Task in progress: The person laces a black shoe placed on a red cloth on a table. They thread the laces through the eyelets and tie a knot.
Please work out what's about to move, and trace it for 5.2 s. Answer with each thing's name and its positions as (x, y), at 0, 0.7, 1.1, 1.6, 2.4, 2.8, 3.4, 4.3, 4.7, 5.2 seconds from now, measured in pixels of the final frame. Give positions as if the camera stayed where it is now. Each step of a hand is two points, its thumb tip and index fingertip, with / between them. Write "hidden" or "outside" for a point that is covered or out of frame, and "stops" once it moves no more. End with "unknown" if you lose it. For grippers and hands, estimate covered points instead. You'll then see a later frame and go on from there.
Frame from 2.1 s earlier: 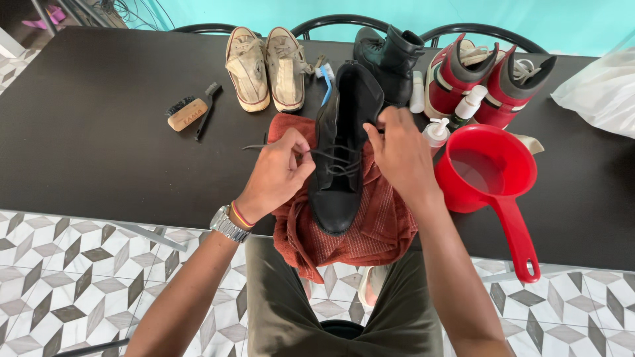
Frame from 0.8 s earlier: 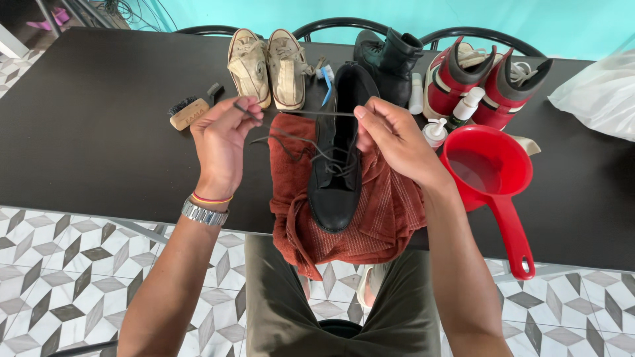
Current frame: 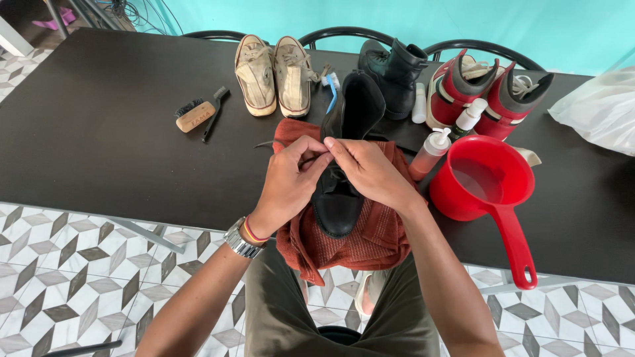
black shoelace: (333, 164) (336, 165) (338, 158) (336, 162) (335, 162) (337, 161) (340, 162) (350, 160) (341, 160) (349, 156)
left hand: (326, 157)/(330, 148) (327, 169)/(331, 166) (326, 162)/(328, 163) (317, 162)/(318, 168) (320, 163)/(321, 168) (325, 160)/(327, 159) (340, 165)/(328, 156) (336, 159)/(323, 156) (339, 161)/(324, 157) (340, 166)/(319, 150)
right hand: (332, 139)/(343, 169) (340, 159)/(340, 160) (343, 152)/(338, 154) (345, 161)/(338, 151) (343, 162)/(337, 151) (344, 164)/(337, 150) (346, 162)/(345, 157) (401, 168)/(406, 160) (351, 160)/(355, 144) (418, 149)/(421, 151)

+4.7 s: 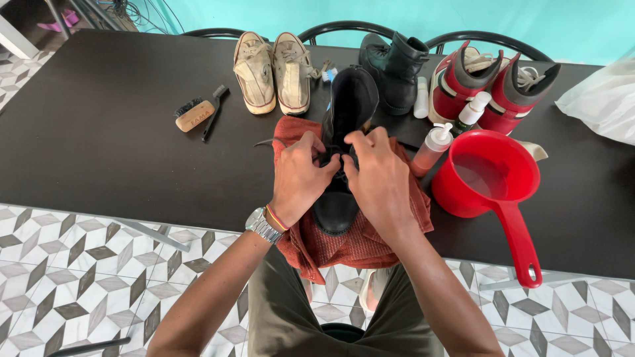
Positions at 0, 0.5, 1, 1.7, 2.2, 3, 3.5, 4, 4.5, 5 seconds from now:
black leather boot: (338, 165) (342, 162) (342, 162) (343, 158) (343, 158) (343, 158) (343, 158) (343, 158) (343, 158) (355, 164)
black shoelace: (338, 157) (347, 153) (335, 159) (337, 153) (340, 151) (337, 152) (342, 158) (357, 165) (346, 151) (358, 169)
left hand: (336, 158)/(322, 155) (337, 163)/(316, 147) (319, 162)/(319, 151) (307, 154)/(309, 149) (288, 140)/(294, 140) (278, 137)/(284, 140) (291, 147)/(289, 121) (352, 174)/(368, 175) (312, 151)/(320, 165) (340, 147)/(349, 145)
right hand: (349, 157)/(351, 140) (417, 145)/(420, 147) (348, 158)/(351, 150) (377, 147)/(381, 146) (425, 142)/(429, 144) (433, 151)/(435, 155) (395, 146)/(397, 148) (360, 165)/(370, 175) (461, 135)/(456, 165) (408, 135)/(410, 149)

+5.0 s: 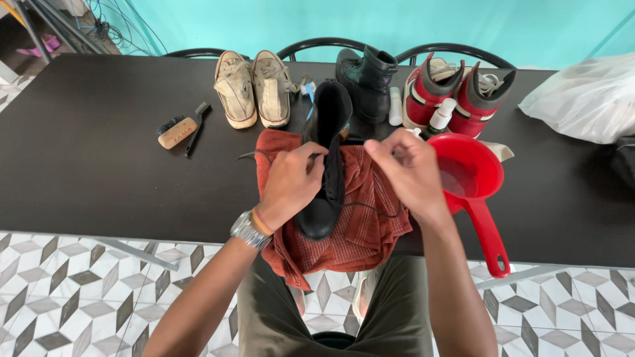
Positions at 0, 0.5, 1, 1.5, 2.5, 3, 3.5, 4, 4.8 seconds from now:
black shoelace: (335, 174) (336, 161) (333, 162) (331, 159) (289, 145) (314, 151) (318, 160) (304, 166) (315, 179)
left hand: (319, 154)/(327, 152) (322, 157)/(331, 150) (323, 157)/(331, 148) (323, 157)/(331, 149) (163, 137)/(169, 139) (328, 154)/(322, 141) (288, 177)/(290, 168) (292, 166)/(300, 164) (232, 116)/(233, 110)
right hand: (379, 140)/(383, 152) (348, 160)/(343, 150) (343, 156)/(341, 151) (342, 155)/(339, 151) (318, 145)/(316, 143) (323, 127)/(316, 134) (390, 135)/(397, 148) (313, 176)/(313, 171) (334, 192)/(335, 197)

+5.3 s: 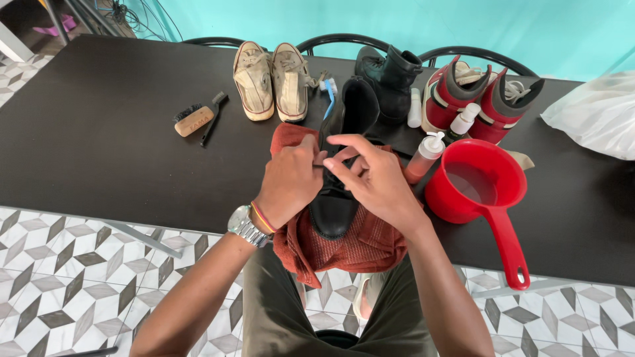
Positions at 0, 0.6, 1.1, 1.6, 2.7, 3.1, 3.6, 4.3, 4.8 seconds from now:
black shoelace: (325, 167) (332, 159) (335, 162) (334, 161) (333, 164) (334, 162) (332, 164) (341, 164) (342, 165)
left hand: (321, 152)/(311, 161) (327, 157)/(329, 153) (316, 151)/(323, 154) (317, 153)/(327, 153) (325, 149)/(330, 146) (328, 149)/(330, 149) (331, 144)/(328, 158) (339, 157)/(326, 156) (332, 156)/(328, 157)
right hand: (332, 162)/(332, 140) (336, 158)/(335, 151) (339, 160)/(335, 152) (338, 162)/(335, 152) (340, 161)/(335, 149) (340, 160)/(332, 149) (338, 158)/(331, 147) (354, 158)/(345, 162) (379, 158)/(386, 139)

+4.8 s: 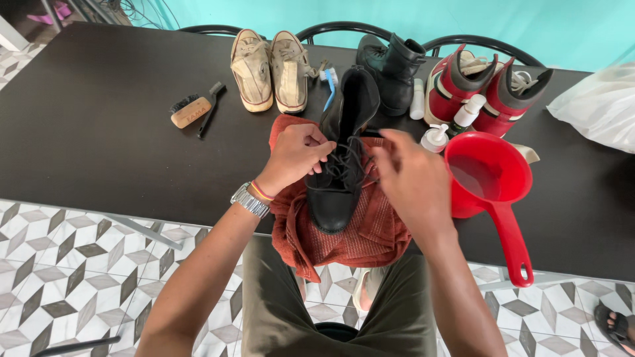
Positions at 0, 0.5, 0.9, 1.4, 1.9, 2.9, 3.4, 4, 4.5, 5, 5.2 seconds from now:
black shoelace: (342, 157) (331, 159) (342, 155) (355, 159) (344, 156) (341, 158) (342, 141) (331, 145) (344, 148) (340, 136) (346, 145)
left hand: (332, 147)/(329, 149) (324, 124)/(335, 117) (312, 137)/(326, 109) (337, 163)/(319, 154) (342, 160)/(321, 158) (331, 133)/(322, 126) (330, 115)/(338, 119) (259, 110)/(270, 114) (305, 145)/(316, 107) (299, 123)/(300, 108) (341, 157)/(346, 113)
right hand: (381, 150)/(388, 131) (352, 145)/(353, 143) (386, 153)/(388, 154) (393, 187)/(397, 191) (354, 160)/(361, 156) (356, 146)/(364, 141) (390, 117)/(387, 137) (362, 155)/(370, 150) (375, 132)/(371, 145) (383, 122)/(377, 140) (354, 136)/(356, 152)

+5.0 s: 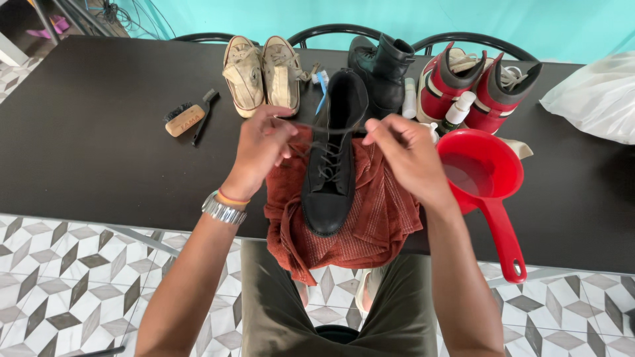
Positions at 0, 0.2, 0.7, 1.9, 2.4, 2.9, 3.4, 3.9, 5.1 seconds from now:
black shoelace: (330, 139) (336, 148) (346, 166) (341, 156) (338, 155) (333, 150) (326, 151) (334, 155) (332, 149)
left hand: (288, 128)/(289, 112) (330, 160)/(334, 116) (347, 143)/(356, 146) (335, 137)/(345, 134) (333, 139)/(344, 133) (320, 125)/(328, 134) (233, 117)/(226, 107) (329, 134)/(328, 137) (301, 152)/(296, 151)
right hand: (369, 124)/(364, 142) (341, 139)/(345, 155) (372, 152)/(371, 154) (352, 141)/(351, 135) (350, 139)/(351, 132) (348, 150)/(353, 138) (350, 146)/(349, 137) (345, 131)/(349, 134) (388, 139)/(385, 152)

